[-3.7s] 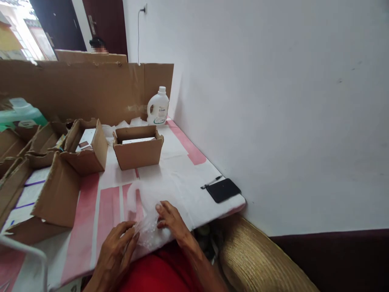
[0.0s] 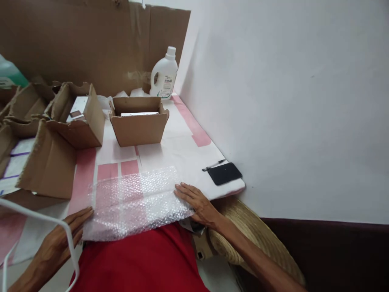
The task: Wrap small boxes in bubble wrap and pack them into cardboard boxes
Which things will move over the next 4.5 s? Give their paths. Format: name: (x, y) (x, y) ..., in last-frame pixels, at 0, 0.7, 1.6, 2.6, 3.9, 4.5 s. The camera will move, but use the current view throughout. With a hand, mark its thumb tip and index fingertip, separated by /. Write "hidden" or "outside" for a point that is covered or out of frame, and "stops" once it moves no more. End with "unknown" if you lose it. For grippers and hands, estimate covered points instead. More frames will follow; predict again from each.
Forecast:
clear bubble wrap sheet: (137, 203) (137, 187) (134, 185) (139, 183) (156, 178) (156, 182)
left hand: (84, 230)/(94, 214) (91, 204)/(90, 205) (121, 218)/(123, 199) (119, 216)/(118, 200) (148, 191)/(145, 185) (135, 191)/(130, 186)
right hand: (183, 208)/(174, 192) (178, 184)/(179, 188) (182, 184)/(183, 176) (127, 216)/(130, 192) (130, 211)/(126, 202) (147, 199)/(145, 188)

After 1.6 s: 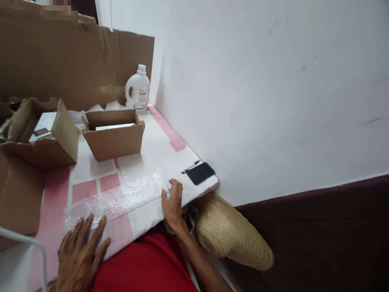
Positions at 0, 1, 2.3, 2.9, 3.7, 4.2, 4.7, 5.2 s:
clear bubble wrap sheet: (115, 200) (122, 197) (138, 189) (139, 193) (153, 183) (153, 185) (148, 191) (153, 182)
left hand: (103, 241)/(104, 219) (101, 239)/(99, 221) (131, 204)/(128, 198) (117, 206)/(111, 202) (150, 194)/(147, 189) (146, 212)/(153, 199) (142, 195)/(140, 186) (144, 189)/(141, 188)
right hand: (164, 190)/(165, 183) (110, 236)/(112, 210) (114, 231)/(108, 221) (131, 213)/(128, 202) (150, 200)/(147, 206) (156, 198)/(152, 194) (153, 195)/(154, 181) (158, 187)/(159, 174)

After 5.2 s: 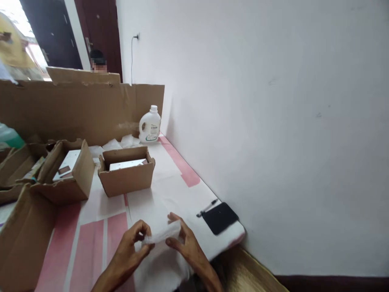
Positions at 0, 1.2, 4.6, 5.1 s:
clear bubble wrap sheet: (162, 231) (127, 159) (182, 137) (182, 137)
open cardboard box: (126, 173) (127, 174) (179, 145) (179, 145)
open cardboard box with torn flap: (67, 172) (67, 172) (83, 185) (98, 181)
clear bubble wrap sheet: hidden hidden (109, 144) (115, 149)
left hand: (151, 240)/(148, 239) (125, 159)/(125, 162) unknown
right hand: (167, 238)/(169, 218) (126, 160)/(131, 162) (126, 158)/(117, 164) (120, 154)/(118, 152)

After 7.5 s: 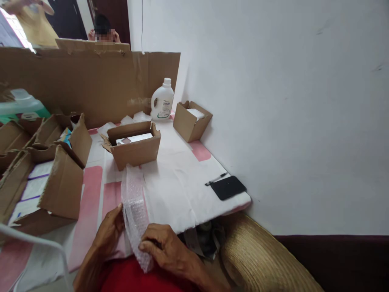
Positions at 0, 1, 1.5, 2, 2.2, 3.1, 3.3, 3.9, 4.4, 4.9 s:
clear bubble wrap sheet: (136, 217) (142, 218) (149, 207) (148, 196) (148, 199) (147, 221) (147, 218) (143, 206) (142, 204) (143, 202)
left hand: (124, 203)/(133, 213) (149, 263)/(146, 287) (131, 217)/(134, 202) (126, 223)/(126, 206) (127, 222)/(118, 200) (93, 252)/(109, 233) (94, 247)/(106, 234) (107, 222)/(102, 223) (123, 228)/(121, 212) (131, 235)/(135, 216)
right hand: (139, 245)/(143, 254) (167, 183)/(170, 183) (167, 174)/(171, 175) (101, 222)/(107, 195) (131, 206)/(135, 184) (191, 225)/(183, 208) (191, 215)/(184, 208) (184, 200)/(186, 205) (183, 198)/(186, 205) (152, 214)/(154, 200)

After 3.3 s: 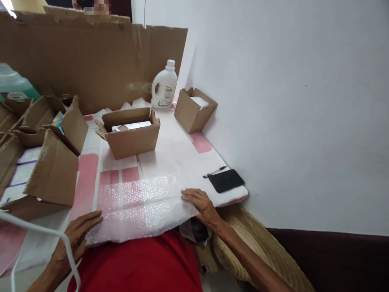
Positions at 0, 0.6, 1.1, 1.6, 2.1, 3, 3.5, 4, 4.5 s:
clear bubble wrap sheet: (141, 208) (138, 196) (137, 194) (137, 192) (134, 194) (142, 193) (156, 188) stops
left hand: (88, 233)/(100, 221) (100, 210)/(96, 211) (116, 216)/(115, 201) (125, 222)/(129, 204) (127, 222)/(130, 203) (101, 212)/(97, 220) (141, 196)/(136, 203) (152, 195)/(149, 198) (150, 197)/(152, 198)
right hand: (186, 205)/(180, 199) (180, 191)/(182, 196) (179, 189)/(182, 196) (146, 204)/(149, 190) (157, 205)/(170, 182) (124, 224)/(125, 204) (128, 223)/(126, 206) (131, 219)/(125, 210) (150, 220)/(146, 207)

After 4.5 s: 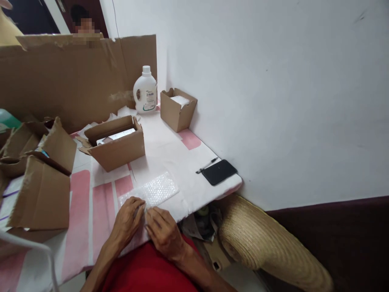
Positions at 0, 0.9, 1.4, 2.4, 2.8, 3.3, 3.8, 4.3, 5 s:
clear bubble wrap sheet: (150, 191) (148, 194) (155, 195) (154, 196) (119, 161) (104, 128) (115, 133) (113, 137) (120, 138)
left hand: (144, 205)/(148, 205) (138, 216)/(138, 212) (156, 215)/(158, 198) (146, 202)/(145, 200) (106, 155)/(106, 150) (92, 124)/(86, 112) (111, 131)/(115, 138) (100, 162)/(98, 158) (114, 159)/(106, 151)
right hand: (147, 228)/(142, 215) (154, 212)/(152, 216) (161, 205)/(161, 203) (160, 189)/(165, 186) (134, 139)/(131, 140) (105, 117)/(115, 117) (122, 131)/(121, 123) (139, 139)/(140, 138) (145, 159)/(153, 140)

